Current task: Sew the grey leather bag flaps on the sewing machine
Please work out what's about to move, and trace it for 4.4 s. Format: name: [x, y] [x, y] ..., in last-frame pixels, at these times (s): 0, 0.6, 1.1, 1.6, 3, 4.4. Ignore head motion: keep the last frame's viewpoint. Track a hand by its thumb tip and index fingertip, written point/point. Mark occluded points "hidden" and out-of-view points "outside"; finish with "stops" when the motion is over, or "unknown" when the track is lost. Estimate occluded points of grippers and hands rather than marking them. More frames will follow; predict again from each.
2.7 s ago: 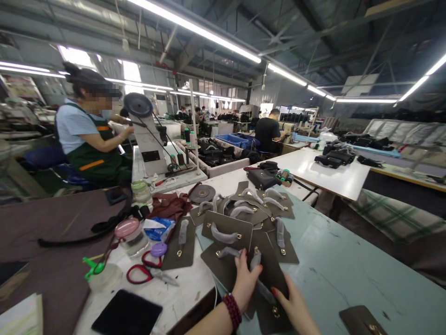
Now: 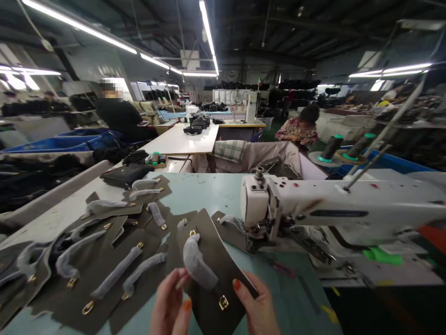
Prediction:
grey leather flap with wrapped handle: [203, 270] [240, 316] [221, 310] [216, 251] [229, 229] [224, 224]
left hand: [183, 290]/[170, 266] [209, 279]/[204, 270] [177, 285]/[179, 271] [221, 254]/[219, 244] [235, 240]/[234, 247] [235, 240]/[229, 254]
right hand: [233, 284]/[228, 281] [291, 294]/[287, 317] [276, 276]/[271, 291] [244, 260]/[241, 269] [248, 245]/[244, 256] [246, 239]/[238, 250]

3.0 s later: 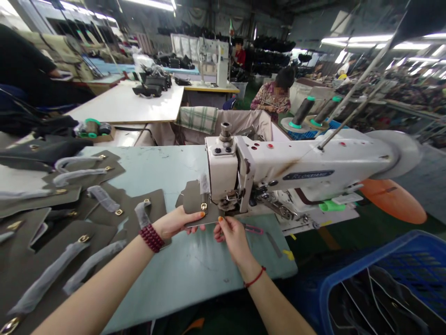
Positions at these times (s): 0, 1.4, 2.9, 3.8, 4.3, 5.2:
grey leather flap with wrapped handle: [199, 203] [192, 199] [197, 238] [197, 238] [199, 235] [180, 228]
grey leather flap with wrapped handle: [203, 183] hidden [195, 198] [142, 212] [156, 200] [156, 200]
left hand: [206, 214]/[206, 220] [205, 213]/[199, 229] [184, 188]/[188, 185] [140, 200]/[141, 197] [203, 261]/[205, 244] [212, 226]/[214, 210]
right hand: [220, 216]/[216, 227] [218, 210]/[210, 223] [268, 234]/[261, 231] [249, 234]/[246, 240] [240, 228]/[232, 226] [224, 217]/[220, 230]

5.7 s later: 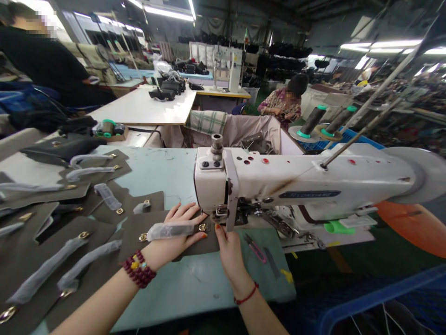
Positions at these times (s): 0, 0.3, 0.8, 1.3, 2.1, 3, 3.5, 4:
grey leather flap with wrapped handle: [171, 234] [171, 233] [177, 232] [177, 230] [178, 231] [180, 217] [180, 227] [179, 227]
right hand: [218, 223]/[212, 237] [217, 223]/[213, 238] [225, 240]/[214, 247] [217, 239]/[209, 244] [216, 237]/[211, 248] [216, 223]/[211, 239] [214, 224]/[212, 238] [221, 226]/[213, 238]

